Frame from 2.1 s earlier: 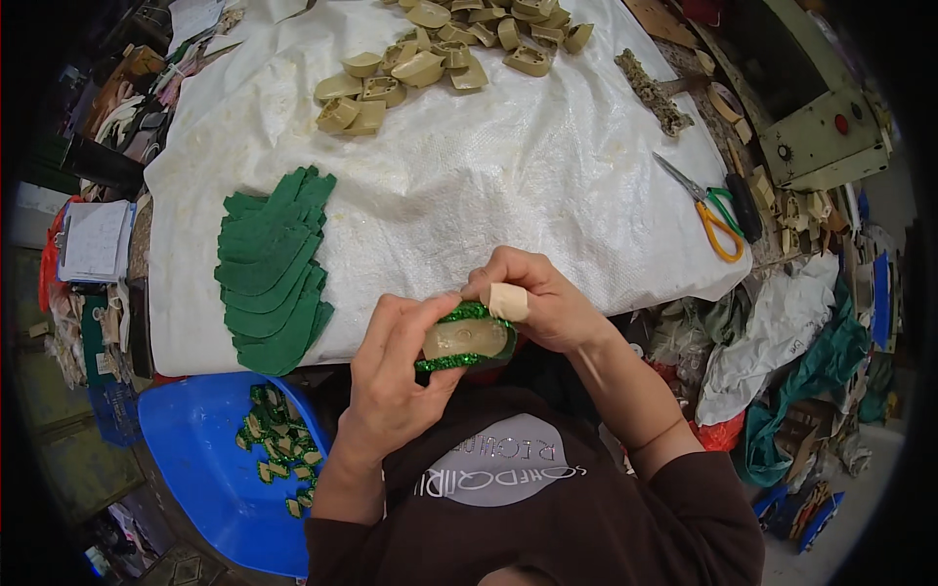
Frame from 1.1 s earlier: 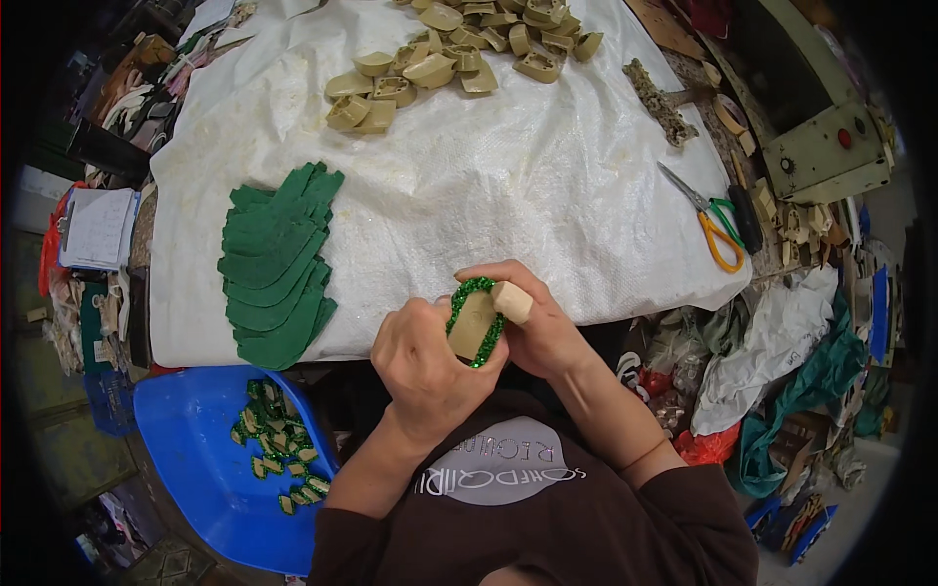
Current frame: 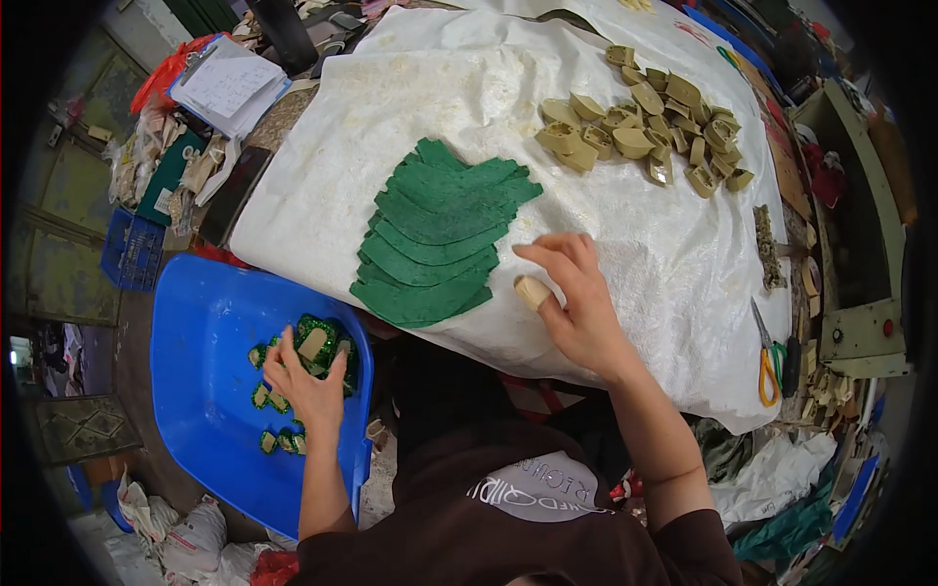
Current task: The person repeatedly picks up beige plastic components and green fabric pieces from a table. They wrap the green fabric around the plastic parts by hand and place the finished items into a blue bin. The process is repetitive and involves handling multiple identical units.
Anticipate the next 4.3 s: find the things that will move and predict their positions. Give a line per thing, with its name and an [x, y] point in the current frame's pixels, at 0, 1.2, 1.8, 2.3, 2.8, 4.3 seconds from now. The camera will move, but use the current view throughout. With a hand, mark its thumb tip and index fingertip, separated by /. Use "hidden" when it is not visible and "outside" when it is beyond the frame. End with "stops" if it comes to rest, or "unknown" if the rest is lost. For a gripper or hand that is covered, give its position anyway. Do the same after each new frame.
beige plastic heel wrapped in green glitter fabric: [314, 346] [338, 351] [338, 351] hidden hidden hidden
curved green fabric strip: [440, 221] [445, 185] [533, 142] [545, 286] [590, 277] [616, 287]
left hand: [329, 354]/[295, 332] [434, 296]/[436, 258] [436, 296]/[434, 256] [534, 285]/[559, 265] [582, 276]/[600, 258] [604, 295]/[614, 269]
right hand: [529, 288]/[518, 251] [493, 211]/[482, 195] [549, 193]/[549, 179] [622, 260]/[611, 228] [625, 175]/[624, 115] [773, 98]/[754, 96]

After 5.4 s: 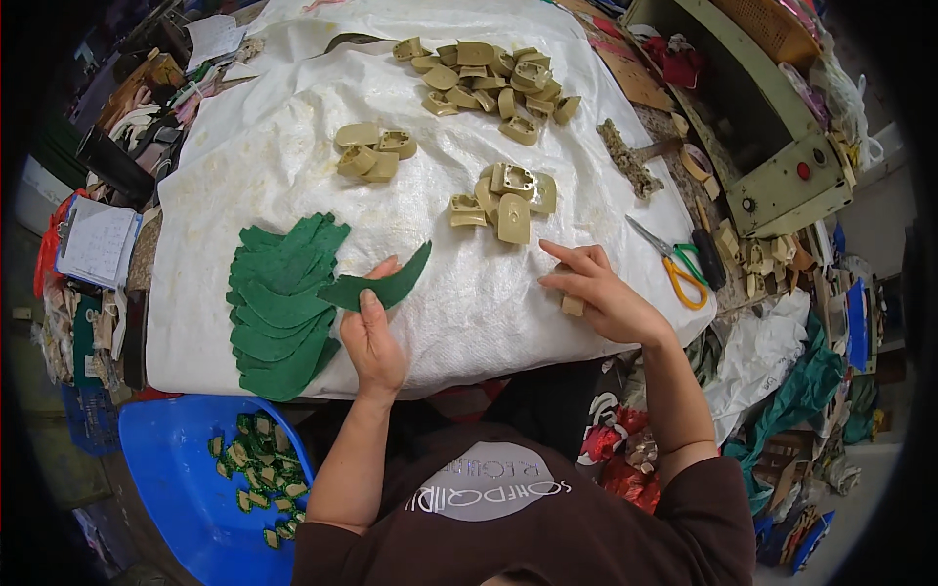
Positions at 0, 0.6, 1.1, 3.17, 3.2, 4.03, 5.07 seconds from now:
curved green fabric strip: [381, 289] [398, 326] [425, 340] [441, 353] [443, 354] [403, 315] [481, 360]
beige plastic heel: hidden [652, 302] [468, 375] [459, 350] [460, 352] [396, 344] [477, 383]
left hand: [362, 291]/[385, 260] [375, 327]/[405, 295] [404, 349]/[431, 315] [438, 362]/[433, 338] [439, 361]/[433, 340] [403, 367]/[402, 364] [463, 384]/[456, 387]
right hand: [577, 305]/[545, 283] [655, 316]/[657, 291] [484, 366]/[485, 356] [474, 365]/[460, 348] [475, 368]/[461, 351] [472, 398]/[476, 358] [496, 381]/[471, 331]

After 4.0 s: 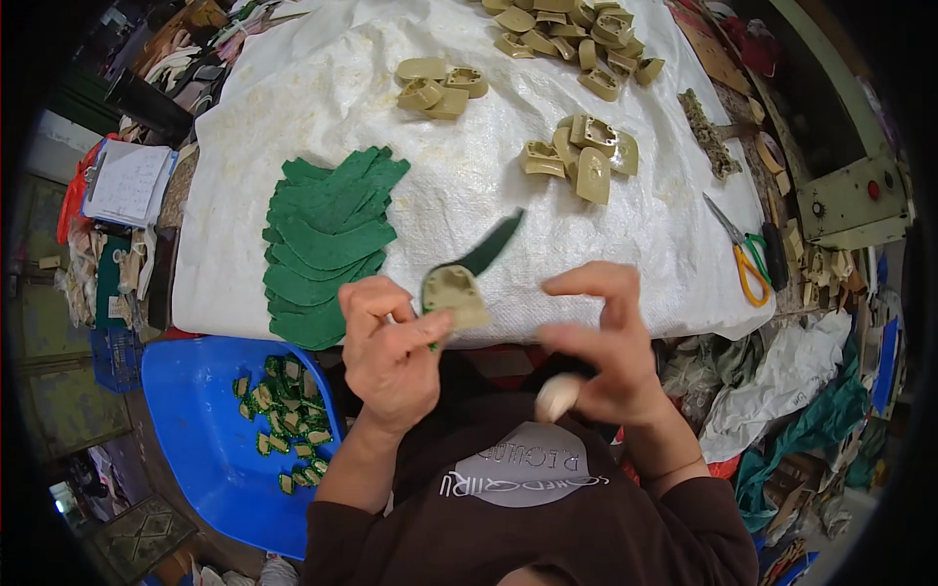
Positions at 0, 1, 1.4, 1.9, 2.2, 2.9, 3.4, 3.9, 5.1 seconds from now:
curved green fabric strip: [466, 265] [551, 326] [552, 336] [544, 304] [535, 315] [526, 313] [546, 352] [519, 318] [516, 347]
beige plastic heel: [454, 297] [543, 352] [539, 331] [536, 318] [540, 316] [533, 331] [556, 368] [523, 327] [520, 330]
left hand: [457, 324]/[460, 322] [523, 351]/[517, 355] [528, 348]/[523, 340] [525, 322]/[511, 309] [534, 328]/[522, 313] [510, 330]/[512, 266] [535, 360]/[525, 267] [503, 324]/[502, 270] [520, 346]/[517, 293]
right hand: [534, 370]/[545, 325] [561, 353]/[539, 292] [537, 319]/[525, 276] [541, 317]/[541, 298] [539, 331]/[547, 299] [519, 371]/[530, 289] [530, 339]/[508, 326] [527, 346]/[513, 293] [531, 307]/[528, 306]

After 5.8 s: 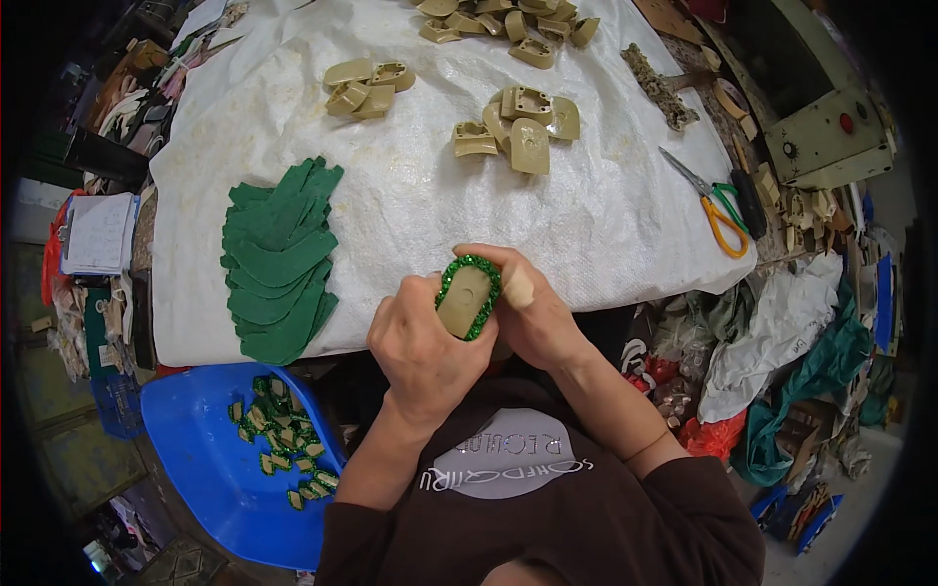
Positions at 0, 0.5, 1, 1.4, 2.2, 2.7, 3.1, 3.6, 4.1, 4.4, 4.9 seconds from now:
curved green fabric strip: [469, 278] [431, 294] [266, 409] [248, 402] hidden hidden hidden hidden hidden hidden hidden
beige plastic heel: [465, 299] [432, 309] [266, 409] [248, 402] hidden hidden hidden hidden hidden hidden hidden
curved green fabric strip: [280, 262] [280, 262] [280, 262] [286, 261] [409, 256] [389, 271] [412, 273] [425, 286] [431, 284] [453, 289] [461, 312]
beige plastic heel: [529, 146] [529, 146] [529, 146] [529, 146] [533, 141] [527, 190] [509, 276] [471, 304] [472, 294] [464, 297] [484, 305]
left hand: [482, 302]/[447, 293] [457, 311]/[415, 302] [268, 406]/[235, 404] [294, 330]/[265, 294] [412, 262]/[423, 223] [369, 273]/[399, 236] [393, 278]/[423, 239] [418, 301]/[454, 263] [403, 300]/[408, 272] [433, 311]/[438, 294] [457, 313]/[454, 295]
right hand: [497, 271]/[461, 261] [432, 334]/[423, 270] [377, 244]/[325, 235] [367, 230]/[338, 224] [545, 176]/[513, 149] [550, 203]/[543, 160] [523, 282]/[524, 242] [486, 303]/[486, 286] [485, 310]/[475, 280] [499, 322]/[479, 297] [496, 321]/[479, 302]

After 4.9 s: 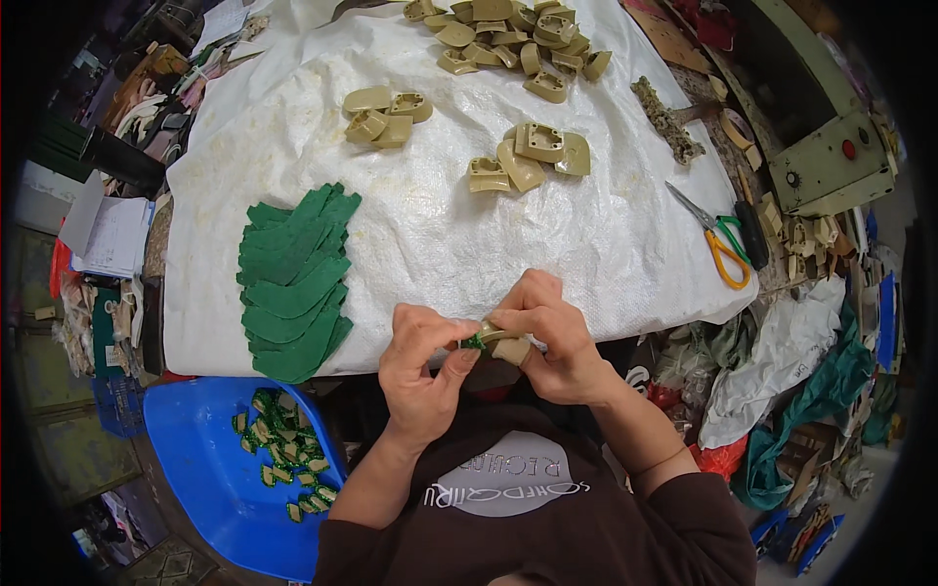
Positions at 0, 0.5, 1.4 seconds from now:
curved green fabric strip: [473, 341] [464, 333] [494, 327]
left hand: [468, 342]/[466, 325] [476, 354]/[475, 350] [488, 371]/[487, 377]
right hand: [505, 350]/[490, 333] [496, 366]/[485, 345] [541, 344]/[505, 323]

